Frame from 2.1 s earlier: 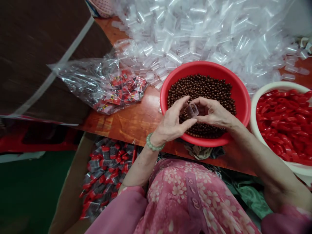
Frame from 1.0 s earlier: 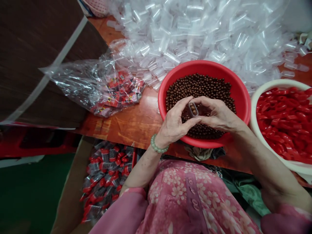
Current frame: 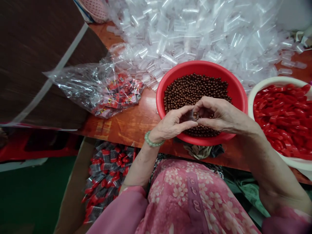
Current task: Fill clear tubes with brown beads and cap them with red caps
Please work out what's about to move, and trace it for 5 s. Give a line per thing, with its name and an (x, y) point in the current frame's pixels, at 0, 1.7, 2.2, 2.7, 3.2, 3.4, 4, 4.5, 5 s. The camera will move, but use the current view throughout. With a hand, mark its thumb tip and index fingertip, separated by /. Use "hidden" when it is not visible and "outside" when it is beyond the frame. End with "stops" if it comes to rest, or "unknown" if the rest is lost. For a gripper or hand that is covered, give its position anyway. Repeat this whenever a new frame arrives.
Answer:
clear plastic tube: (192, 115) (194, 116) (187, 111) (188, 109) (183, 107) (185, 110) (184, 110) (188, 113) (189, 114)
red plastic cap: hidden hidden hidden hidden (200, 120) (204, 118) (194, 115) (190, 105) (194, 107)
left hand: (199, 124)/(201, 112) (200, 126)/(205, 108) (187, 111)/(195, 102) (191, 118)/(195, 102) (197, 115)/(190, 101) (200, 120)/(193, 102) (199, 115)/(194, 102) (200, 118)/(200, 113) (201, 119)/(197, 119)
right hand: (196, 120)/(196, 117) (260, 126)/(265, 128) (265, 129)/(272, 127) (261, 113)/(267, 104) (202, 124)/(202, 118) (201, 122)/(209, 108) (194, 122)/(192, 117) (193, 108)/(193, 103) (196, 109)/(193, 103)

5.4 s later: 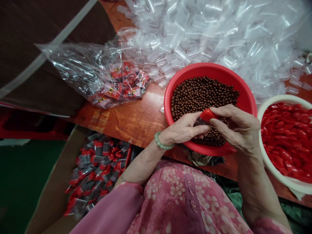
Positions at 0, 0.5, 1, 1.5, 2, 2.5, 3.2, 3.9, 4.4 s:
clear plastic tube: (201, 122) (201, 121) (202, 120) (199, 120) (199, 119) (199, 118) (199, 117) (201, 117) (199, 113)
red plastic cap: (208, 115) (209, 115) (211, 114) (205, 114) (204, 115) (203, 113) (204, 111) (204, 112) (202, 108)
left hand: (218, 130)/(210, 129) (219, 131)/(211, 126) (214, 129)/(210, 126) (206, 129)/(203, 127) (211, 129)/(205, 127) (221, 128)/(208, 126) (219, 124)/(210, 122) (220, 123)/(205, 126) (218, 118)/(204, 119)
right hand: (210, 121)/(208, 112) (210, 120)/(210, 111) (209, 118)/(212, 102) (206, 119)/(208, 107) (195, 137)/(202, 107) (189, 129)/(200, 105) (193, 127)/(205, 100) (191, 124)/(202, 108) (192, 123)/(200, 102)

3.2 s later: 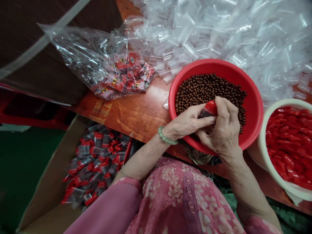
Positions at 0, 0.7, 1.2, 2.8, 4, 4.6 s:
clear plastic tube: (166, 104) (166, 104) (166, 104) hidden (197, 115) (198, 112)
left hand: (227, 122)/(216, 120) (226, 122)/(210, 124) (225, 116)/(210, 117) unknown
right hand: (197, 124)/(214, 97) (195, 121)/(208, 106) (195, 121)/(206, 100) (198, 123)/(200, 124) (203, 123)/(197, 122) (200, 127)/(199, 119)

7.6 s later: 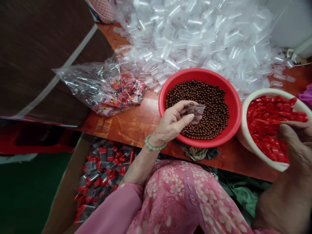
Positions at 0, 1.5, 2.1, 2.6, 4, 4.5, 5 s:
clear plastic tube: (195, 113) (186, 113) (190, 113) (189, 116) (190, 114) (189, 116) (188, 113)
red plastic cap: (275, 122) hidden (199, 104) (196, 109) (194, 108) (191, 111) (190, 108)
left hand: (198, 115)/(197, 105) (194, 115)/(192, 111) (198, 118)/(198, 112) (196, 119)/(194, 120) (196, 114)/(194, 118) (197, 116)/(195, 120) (199, 112)/(196, 117)
right hand: (276, 127)/(280, 122) (202, 126)/(192, 112) (198, 108)/(202, 101) (197, 114)/(196, 107) (192, 117)/(190, 103) (194, 117)/(188, 107) (186, 123)/(187, 100)

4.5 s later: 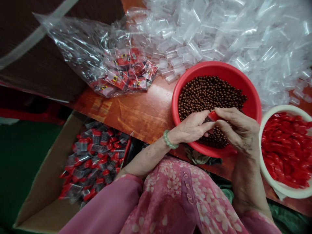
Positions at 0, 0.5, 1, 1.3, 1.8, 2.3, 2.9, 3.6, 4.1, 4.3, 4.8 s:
clear plastic tube: (208, 120) (208, 117) (208, 120) (207, 120) (206, 125) (145, 143) (175, 128) (191, 132) (186, 129) (154, 137) hidden
red plastic cap: (214, 116) (213, 112) (211, 115) (213, 108) (210, 116) (148, 136) (174, 117) (191, 124) (187, 121) (156, 127) hidden
left hand: (219, 123)/(214, 126) (224, 120)/(215, 123) (224, 122)/(214, 123) (209, 98)/(217, 118) (210, 105)/(210, 116) (149, 125)/(164, 122) (182, 134)/(186, 112) (200, 136)/(205, 119) (198, 130)/(193, 107) (152, 125)/(163, 120) (103, 140)/(106, 136)
right hand: (215, 124)/(214, 112) (200, 127)/(213, 103) (199, 127)/(210, 105) (197, 127)/(219, 100) (201, 126)/(212, 108) (198, 131)/(210, 109) (183, 144)/(189, 111) (185, 142)/(188, 118) (181, 143)/(187, 112) (181, 145)/(191, 110) (189, 129)/(190, 118)

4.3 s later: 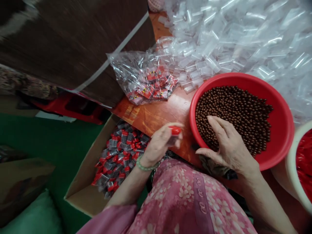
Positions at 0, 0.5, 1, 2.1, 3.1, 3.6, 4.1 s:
clear plastic tube: hidden hidden hidden hidden (216, 115) (230, 122) (234, 124)
left hand: (172, 128)/(180, 125) (131, 139)/(133, 136) (184, 78)/(185, 76) (215, 144)/(216, 107) (208, 105)/(208, 93) (233, 129)/(235, 117) (240, 129)/(245, 123)
right hand: (197, 149)/(207, 117) (205, 135)/(206, 125) (208, 132)/(208, 124) (213, 143)/(201, 131) (211, 124)/(208, 113) (229, 130)/(225, 117) (231, 131)/(229, 110)

